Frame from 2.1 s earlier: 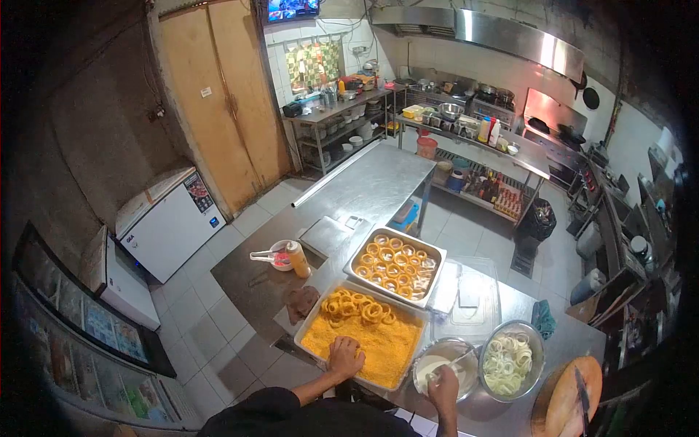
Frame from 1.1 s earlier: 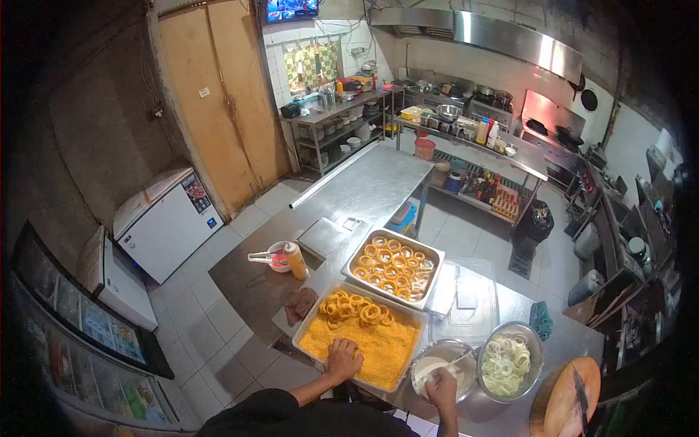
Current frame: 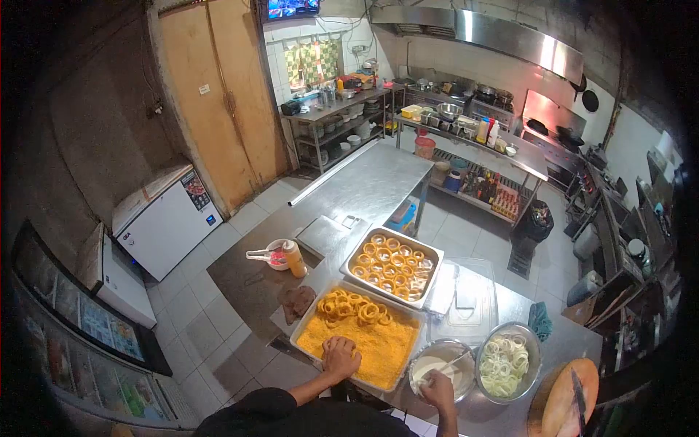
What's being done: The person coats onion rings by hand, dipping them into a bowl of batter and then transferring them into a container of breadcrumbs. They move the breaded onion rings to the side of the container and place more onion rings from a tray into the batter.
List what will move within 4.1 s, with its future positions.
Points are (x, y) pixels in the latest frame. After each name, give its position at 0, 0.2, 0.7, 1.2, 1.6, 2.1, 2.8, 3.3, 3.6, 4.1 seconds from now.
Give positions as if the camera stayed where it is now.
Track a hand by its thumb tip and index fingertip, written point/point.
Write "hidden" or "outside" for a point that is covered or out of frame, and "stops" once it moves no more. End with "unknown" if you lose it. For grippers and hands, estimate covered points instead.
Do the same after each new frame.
small onion ring: (424, 381) (421, 383) (423, 384) (392, 358) (377, 355) hidden hidden hidden hidden hidden
left hand: (359, 350)/(354, 344) (358, 350)/(353, 343) (358, 351)/(353, 342) (358, 350)/(350, 335) (375, 377)/(352, 347) (383, 367)/(374, 338) (385, 354)/(390, 338) (393, 358)/(397, 343) (373, 369)/(376, 338) (375, 357)/(374, 337)
right hand: (424, 379)/(429, 374) (422, 379)/(428, 373) (422, 383)/(427, 376) (403, 364)/(406, 353) (436, 372)/(442, 366) stops

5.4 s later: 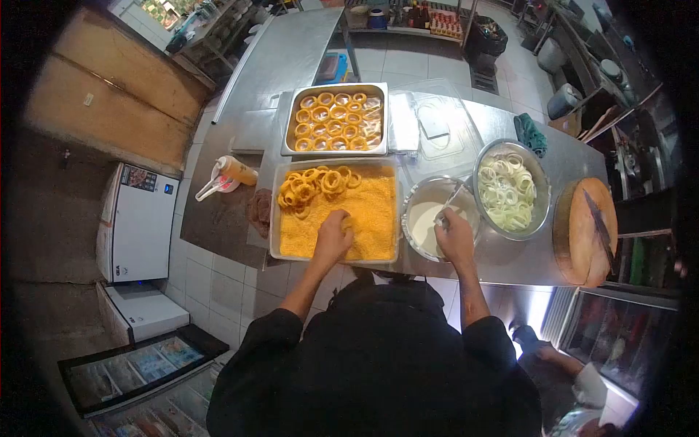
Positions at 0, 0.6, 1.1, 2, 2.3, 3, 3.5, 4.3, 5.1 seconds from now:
small onion ring: (347, 224) (352, 228) (352, 235) (311, 201) hidden hidden hidden hidden hidden
left hand: (353, 230)/(346, 217) (363, 235)/(347, 221) (367, 236)/(349, 234) (344, 214)/(330, 203) (339, 222)/(326, 214) (332, 228)/(325, 216) (303, 190)/(290, 177) (321, 188)/(316, 175) (327, 176)/(324, 162)
right hand: (438, 222)/(441, 215) (438, 222)/(441, 216) (437, 222)/(439, 214) (422, 221)/(424, 204) (419, 227)/(418, 218) (441, 227)/(442, 212) (441, 228)/(446, 212) stops

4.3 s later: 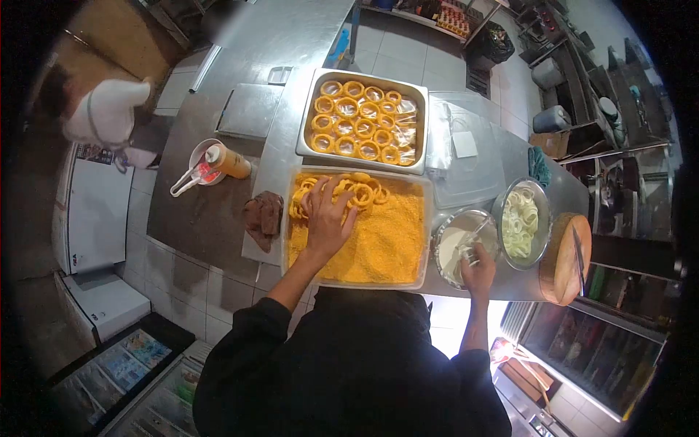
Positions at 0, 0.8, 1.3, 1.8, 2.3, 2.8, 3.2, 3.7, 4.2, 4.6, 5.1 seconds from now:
breaded onion ring: hidden hidden (350, 178) (385, 156) (407, 154) stops
left hand: (354, 207)/(351, 192) (358, 191)/(357, 174) (362, 185)/(359, 176) (403, 158)/(396, 153) (412, 159)/(409, 152) (401, 156)/(408, 152) (393, 156)/(406, 153) (398, 155)/(408, 154) (407, 154)/(411, 149) (370, 189)/(367, 175) (369, 199)/(360, 191)

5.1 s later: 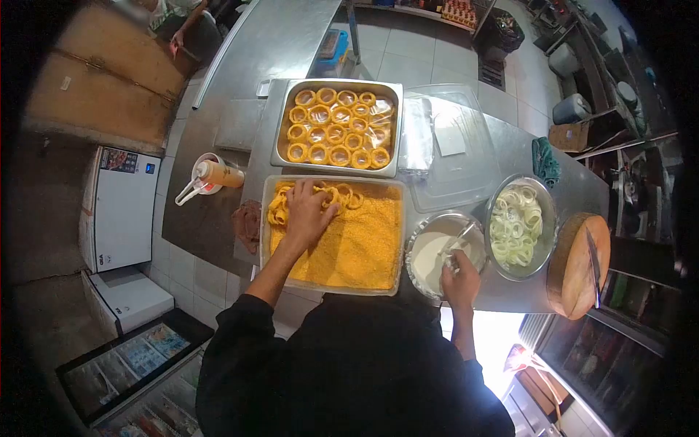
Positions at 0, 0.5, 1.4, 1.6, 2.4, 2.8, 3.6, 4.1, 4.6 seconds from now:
breaded onion ring: (325, 199) (358, 222) stops
breaded onion ring: hidden hidden hidden (295, 200) (357, 176) (362, 202) stops
breaded onion ring: hidden hidden hidden hidden hidden hidden (323, 198) (380, 135) (378, 136)
left hand: (336, 205)/(327, 197) (363, 233)/(358, 225) (302, 213)/(298, 196) (300, 211)/(299, 197) (358, 169)/(352, 161) (362, 195)/(355, 181) (334, 198)/(324, 192) (379, 144)/(377, 139) (372, 144)/(372, 138)

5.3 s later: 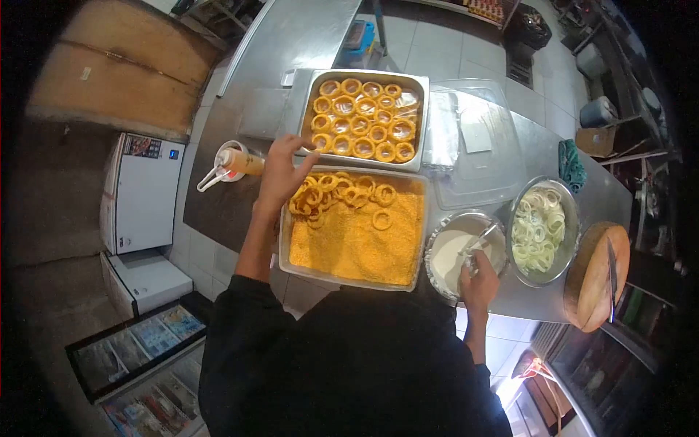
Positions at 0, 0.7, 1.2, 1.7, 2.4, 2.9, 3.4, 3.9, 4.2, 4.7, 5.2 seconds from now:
breaded onion ring: hidden hidden (304, 202) (305, 209) (395, 115) (406, 110) stops
left hand: (316, 153)/(311, 144) (330, 214)/(323, 204) (327, 207)/(319, 202) (310, 205)/(313, 203) (399, 122)/(398, 116) (393, 117)/(398, 109) (391, 115)/(401, 106) (396, 115)/(393, 108) (350, 173)/(348, 166) (375, 195)/(368, 188) (370, 193)/(366, 185)

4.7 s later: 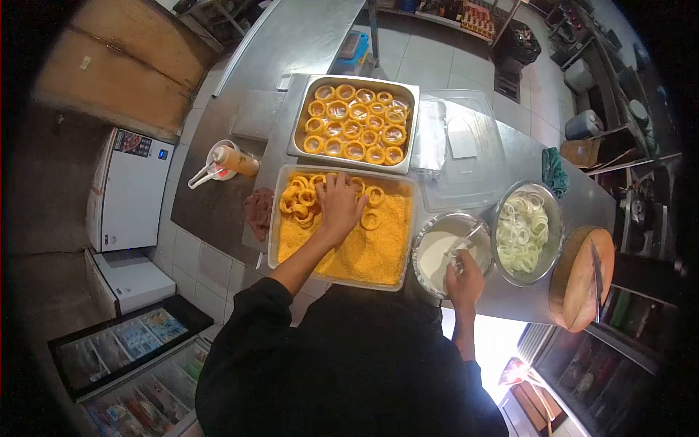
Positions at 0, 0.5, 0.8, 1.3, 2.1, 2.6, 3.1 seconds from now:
left hand: (365, 196)/(358, 188) (360, 193)/(356, 186) (363, 195)/(365, 182) (368, 231)/(369, 222) (307, 196)/(300, 183) (300, 197)/(292, 189) (312, 218)/(302, 213)

